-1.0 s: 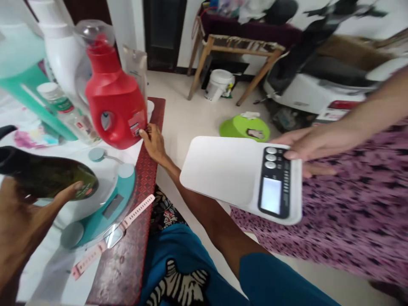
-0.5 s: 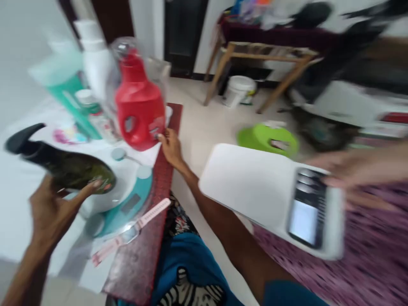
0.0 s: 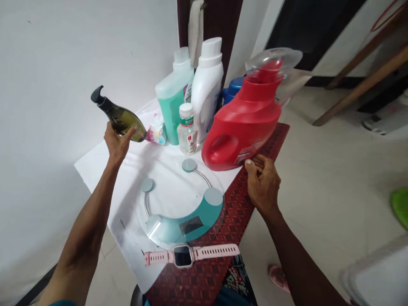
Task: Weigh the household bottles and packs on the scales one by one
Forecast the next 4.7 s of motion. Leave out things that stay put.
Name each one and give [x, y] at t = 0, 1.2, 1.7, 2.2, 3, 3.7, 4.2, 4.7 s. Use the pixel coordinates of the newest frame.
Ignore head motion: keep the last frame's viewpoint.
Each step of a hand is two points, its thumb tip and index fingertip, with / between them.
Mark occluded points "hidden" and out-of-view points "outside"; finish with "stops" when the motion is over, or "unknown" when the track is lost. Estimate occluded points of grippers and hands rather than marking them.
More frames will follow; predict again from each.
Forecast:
dark green pump bottle: [124, 121] [145, 110] stops
white digital kitchen scale: [379, 279] [379, 279] [379, 279] [288, 231] [148, 290] [227, 265] [241, 241] [242, 242]
round glass and teal bathroom scale: [180, 201] [180, 201] [180, 201] [180, 201] [180, 201] [166, 208] [166, 203] [157, 213]
left hand: [136, 126]/[121, 122] [136, 148]/[124, 142] outside/[221, 250] [285, 253]/[260, 234] [94, 283]/[123, 259] [138, 193]/[140, 196] [148, 188]/[147, 193] [136, 192]/[140, 201]

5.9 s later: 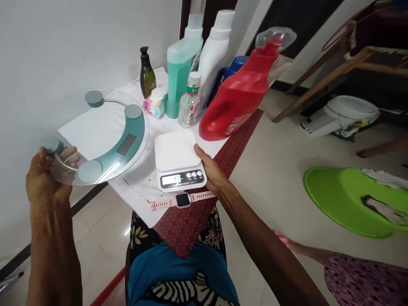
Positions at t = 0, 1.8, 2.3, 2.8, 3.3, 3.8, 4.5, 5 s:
white digital kitchen scale: [179, 159] hidden [177, 168] stops
round glass and teal bathroom scale: [99, 136] [272, 184] [389, 237] hidden hidden hidden hidden hidden
pastel pack of wet wipes: [156, 102] [156, 102] [156, 102] [156, 102] [159, 97] [150, 104] [178, 148] [180, 149]
left hand: [56, 147]/[51, 150] [254, 159]/[249, 165] [378, 187]/[365, 198] [215, 142]/[207, 146] [168, 113]/[154, 91] [149, 107]/[137, 108] [173, 164]/[161, 138] [149, 164]/[125, 122]

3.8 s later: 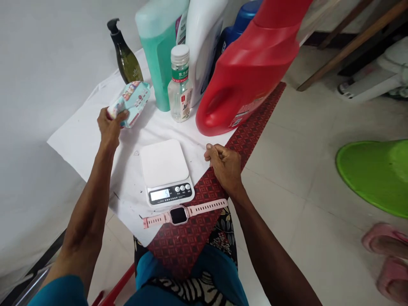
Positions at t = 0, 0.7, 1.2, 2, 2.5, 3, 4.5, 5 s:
dark green pump bottle: [127, 61] [127, 61] [127, 61] [127, 61] [127, 61] [127, 61] [148, 141] [149, 146]
pastel pack of wet wipes: [129, 103] [160, 163] [162, 166] [138, 150] [60, 120] stops
left hand: [128, 108]/[115, 110] [156, 185]/[140, 150] [119, 196]/[83, 144] [135, 165]/[114, 150] [69, 124]/[46, 127] [134, 80]/[107, 62] [171, 166]/[149, 136] [118, 168]/[111, 127]

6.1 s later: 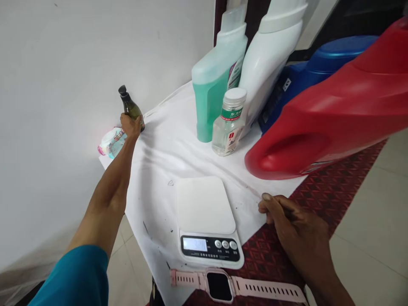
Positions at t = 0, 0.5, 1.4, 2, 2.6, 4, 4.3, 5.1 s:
small clear bottle with green label: [229, 123] [229, 123] [204, 148] [198, 195] [199, 200] [125, 132] [125, 132] hidden
translucent jug of green liquid: [215, 81] [215, 81] [215, 81] [215, 81] [215, 81] [215, 81] [214, 80] [150, 141]
left hand: [139, 118]/[130, 115] [142, 113]/[126, 105] [230, 171]/[198, 146] [225, 229]/[194, 184] [219, 237]/[191, 181] [178, 126]/[151, 108] [221, 77]/[210, 98] [122, 169]/[113, 185]
right hand: [262, 194]/[261, 212] [268, 193]/[264, 213] [274, 197]/[267, 215] [265, 197]/[261, 213] [265, 198]/[262, 215] [270, 195]/[264, 214] [277, 195]/[269, 215] [269, 196]/[262, 212]

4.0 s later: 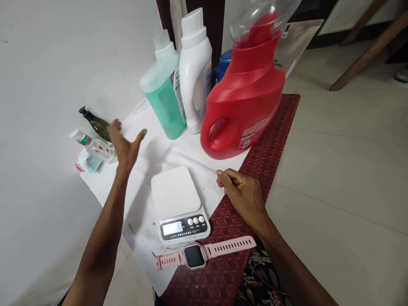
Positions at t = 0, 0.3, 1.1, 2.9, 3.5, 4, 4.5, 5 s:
translucent jug of green liquid: [166, 89] [165, 90] [104, 149] hidden [79, 159] [82, 153] [88, 144] [88, 144]
large red detergent bottle: [244, 100] [244, 100] [244, 100] [244, 100] [244, 100] [244, 100] [244, 100] [236, 101]
left hand: [143, 132]/[117, 121] [165, 88]/[163, 105] [75, 170]/[83, 190] unknown

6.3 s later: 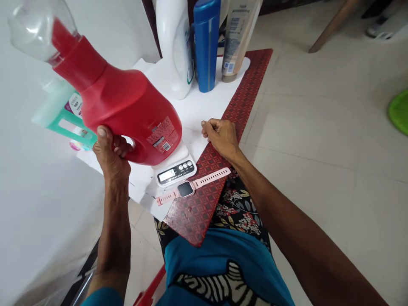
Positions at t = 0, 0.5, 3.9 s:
large red detergent bottle: [127, 110] [138, 107] [146, 116]
left hand: [97, 120]/[112, 148] [109, 124]/[120, 147] [118, 127]/[127, 144]

